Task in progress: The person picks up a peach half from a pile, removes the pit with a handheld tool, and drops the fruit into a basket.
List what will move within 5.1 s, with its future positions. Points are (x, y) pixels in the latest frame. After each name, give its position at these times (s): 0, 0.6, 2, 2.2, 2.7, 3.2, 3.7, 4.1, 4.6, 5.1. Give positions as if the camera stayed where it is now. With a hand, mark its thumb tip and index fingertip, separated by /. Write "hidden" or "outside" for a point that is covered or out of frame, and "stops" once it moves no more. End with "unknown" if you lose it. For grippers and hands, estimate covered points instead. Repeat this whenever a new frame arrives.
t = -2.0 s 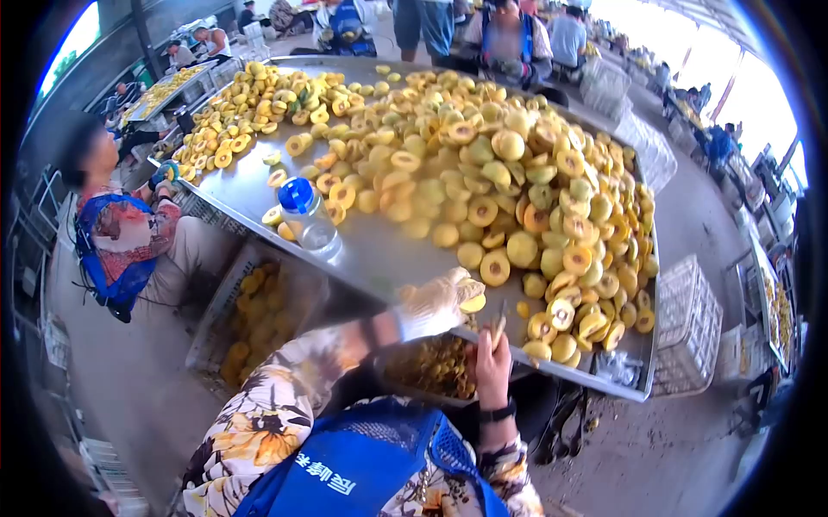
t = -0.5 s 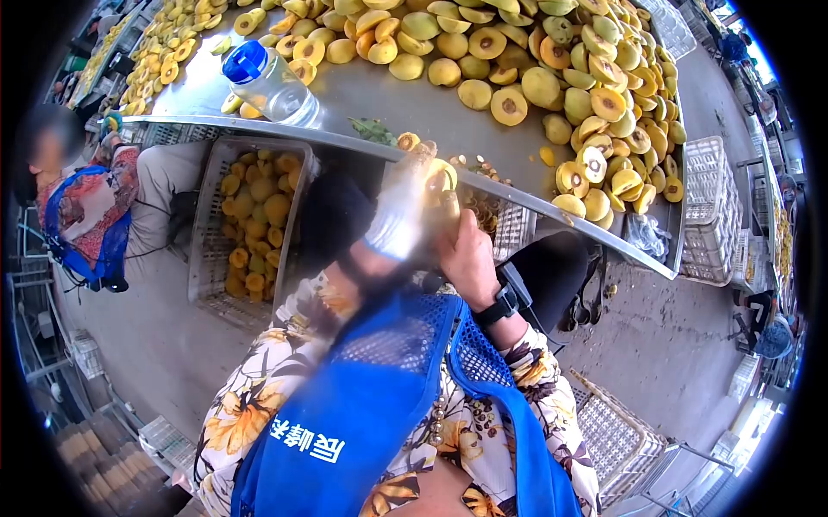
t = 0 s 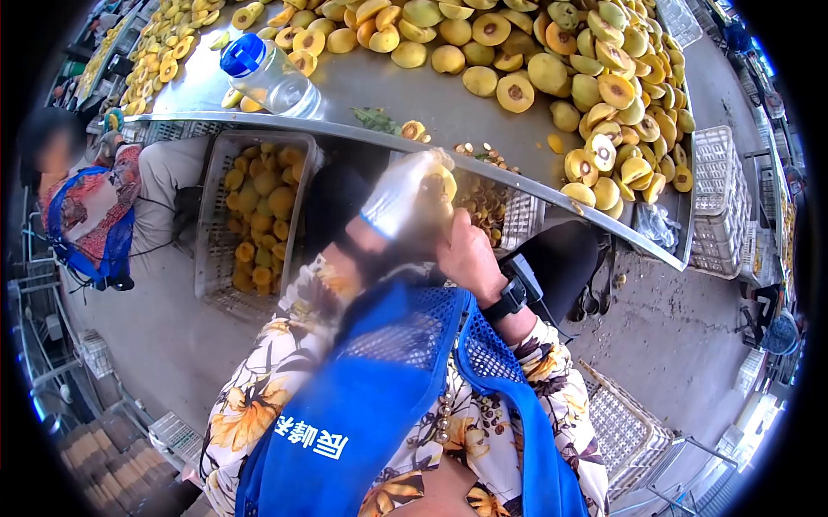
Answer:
wooden-handled pitting tool: (445, 211) (442, 207) (446, 218) (457, 217) (448, 223) (518, 226) (458, 182) (457, 195) (478, 188) (463, 187)
yellow peach half: (441, 185) (446, 180) (456, 185) (432, 170) hidden hidden hidden hidden hidden hidden
yellow peach half: (480, 81) (480, 81) (480, 81) (480, 81) (480, 81) (488, 83) (438, 159) (449, 169) (442, 203) (435, 167)
left hand: (439, 171)/(445, 166) (440, 155)/(446, 155) (453, 152)/(462, 157) (422, 135)/(440, 142) (314, 122)/(297, 116) (499, 94)/(493, 85) (444, 142)/(443, 128) (452, 163)/(447, 142) (457, 162)/(473, 175) (411, 134)/(434, 135)
right hand: (441, 239)/(454, 228) (438, 237)/(451, 225) (432, 246)/(429, 235) (442, 255)/(437, 243) (443, 241)/(452, 237) (499, 238)/(506, 231) (455, 211)/(466, 200) (454, 230)/(465, 219) (456, 209)/(478, 180) (447, 204)/(459, 198)

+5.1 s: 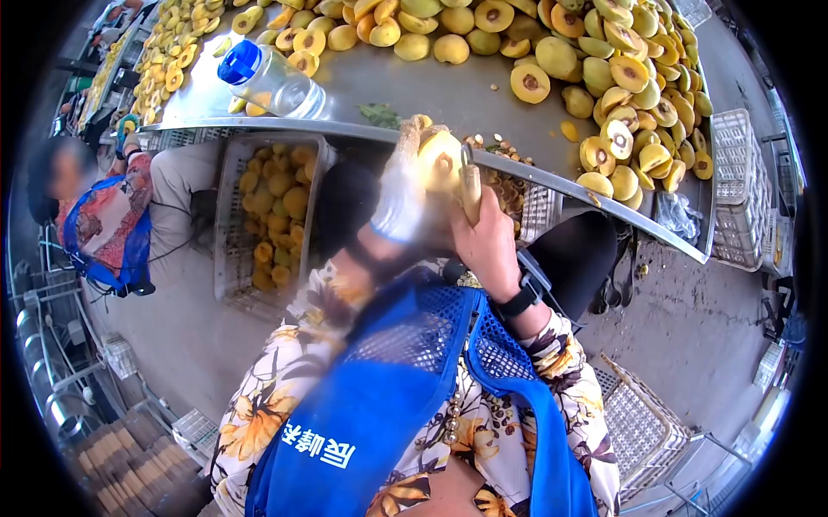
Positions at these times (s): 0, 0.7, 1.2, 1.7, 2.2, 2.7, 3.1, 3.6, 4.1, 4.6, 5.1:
wooden-handled pitting tool: (471, 182) (457, 212) (450, 211) (448, 219) (442, 224) (455, 213) (460, 213) (511, 213) (558, 225) (550, 186) (530, 182)
yellow peach half: (441, 163) (449, 178) (455, 178) (458, 187) (455, 194) (411, 172) hidden hidden hidden hidden hidden
yellow peach half: (529, 83) (529, 83) (529, 83) (529, 83) (529, 83) (529, 83) (529, 83) (529, 83) (544, 96) (506, 180) (485, 201)
left hand: (412, 131)/(438, 129) (443, 144)/(460, 141) (443, 157)/(451, 148) (455, 174)/(465, 165) (438, 160)/(459, 165) (391, 133)/(411, 145) (331, 166)/(328, 157) (471, 176)/(464, 164) (548, 102)/(542, 92) (498, 183)/(478, 129) (455, 149)/(489, 178)
right hand: (454, 201)/(467, 194) (459, 243)/(470, 227) (443, 235)/(450, 225) (438, 242)/(439, 228) (425, 259)/(423, 246) (432, 244)/(433, 232) (445, 241)/(447, 232) (491, 229)/(493, 229) (535, 230)/(540, 226) (518, 197)/(524, 170) (497, 206)/(495, 190)

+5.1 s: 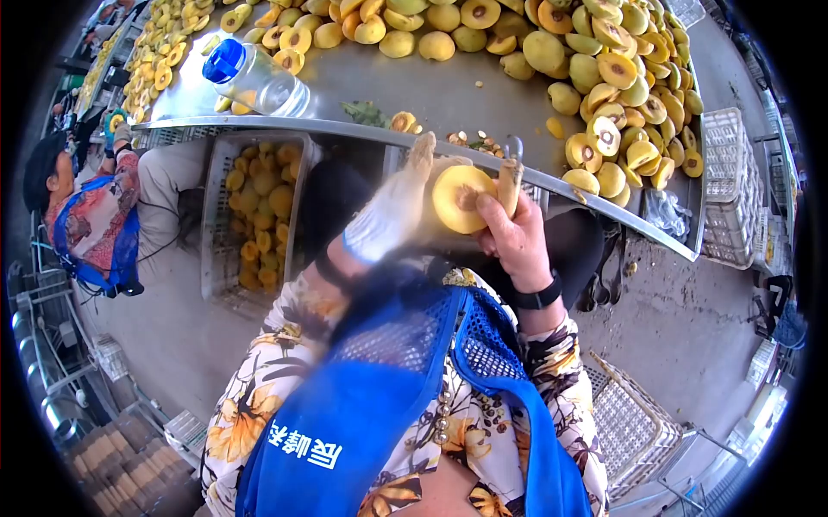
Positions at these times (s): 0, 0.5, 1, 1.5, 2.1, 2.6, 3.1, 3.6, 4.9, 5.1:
wooden-handled pitting tool: (510, 178) (488, 193) (485, 191) (462, 188) (448, 208) (434, 216) (435, 216) (434, 221) (488, 227) (506, 231)
yellow peach half: (464, 198) (442, 177) (448, 221) (427, 158) (450, 173) (435, 180) (441, 183) (446, 187) hidden hidden
left hand: (433, 145)/(469, 174) (436, 170)/(440, 156) (446, 141)/(474, 174) (399, 126)/(419, 128) (435, 141)/(449, 142) (424, 179)/(436, 147) (438, 164)/(445, 155) (439, 160)/(448, 154) (488, 22)/(480, 0) (490, 14)/outside
right hand: (476, 202)/(474, 186) (476, 210)/(494, 204) (469, 206)/(488, 184) (447, 204)/(460, 196) (444, 236)/(454, 221) (422, 237)/(427, 222) (421, 239)/(429, 224) (415, 247)/(413, 235) (469, 247)/(475, 240) (488, 250)/(492, 247)

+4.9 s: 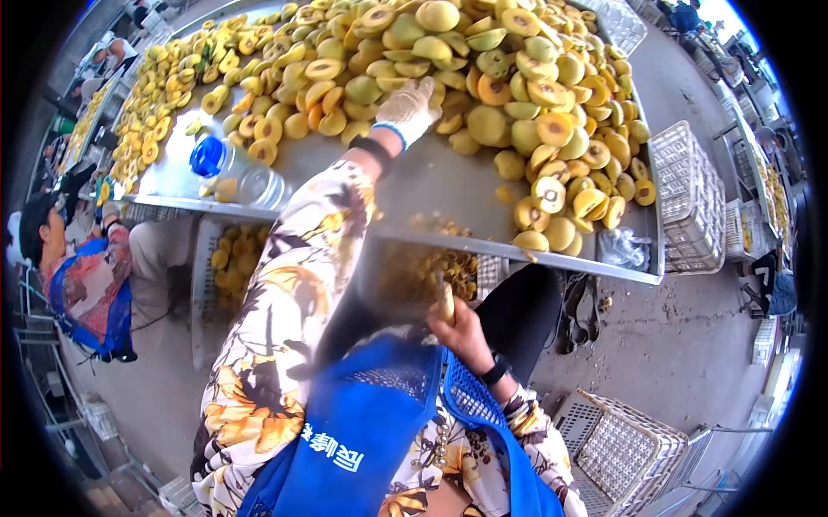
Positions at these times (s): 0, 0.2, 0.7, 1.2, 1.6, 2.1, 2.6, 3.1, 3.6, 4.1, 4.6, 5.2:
wooden-handled pitting tool: (446, 299) (463, 300) (496, 255) (513, 244) (445, 249) (416, 278) (398, 297) (454, 249) (413, 270) (407, 281) (403, 289) (401, 295)
yellow peach half: hidden hidden (441, 128) (474, 195) (408, 253) (402, 255) (399, 260) (420, 244) (403, 244) (405, 253) (402, 261) (412, 267)
left hand: (432, 109)/(425, 87) (436, 97)/(429, 78) (440, 142)/(442, 119) (468, 217)/(481, 176) (385, 230)/(407, 227) (394, 248)/(393, 229) (410, 269)/(406, 235) (387, 239)/(399, 220) (390, 241)/(388, 221) (397, 241)/(400, 229) (393, 256)/(397, 234) (406, 245)/(412, 239)
right hand: (431, 318)/(436, 311) (448, 318)/(452, 315) (476, 270)/(479, 268) (493, 252)/(490, 242) (422, 267)/(424, 248) (411, 302)/(423, 293) (396, 313)/(408, 295) (423, 255)/(424, 254) (405, 291)/(418, 286) (406, 308)/(417, 297) (393, 308)/(399, 299) (383, 323)/(387, 315)

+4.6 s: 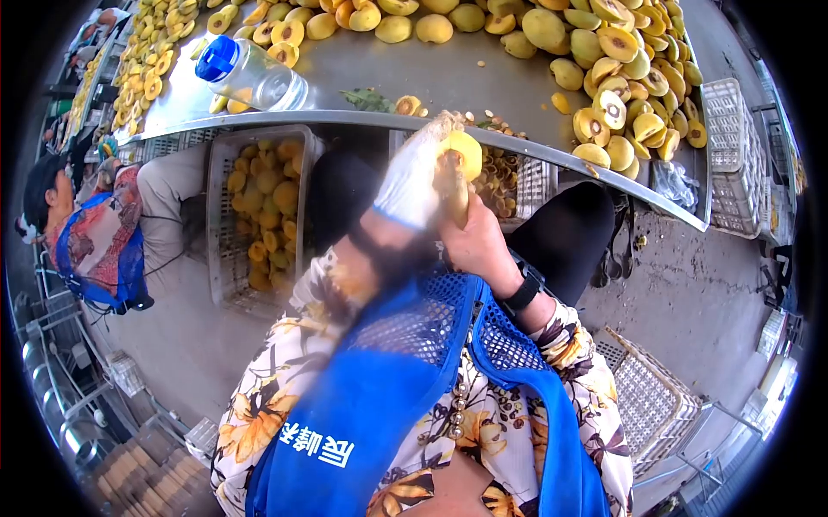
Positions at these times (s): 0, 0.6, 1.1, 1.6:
wooden-handled pitting tool: (457, 191) (458, 197) (460, 204) (496, 196)
left hand: (450, 149)/(453, 126) (465, 138)/(470, 133) (446, 134)/(453, 127) (374, 94)/(370, 86)
right hand: (445, 214)/(451, 203) (435, 230)/(440, 221) (448, 247)/(438, 232) (490, 215)/(498, 199)

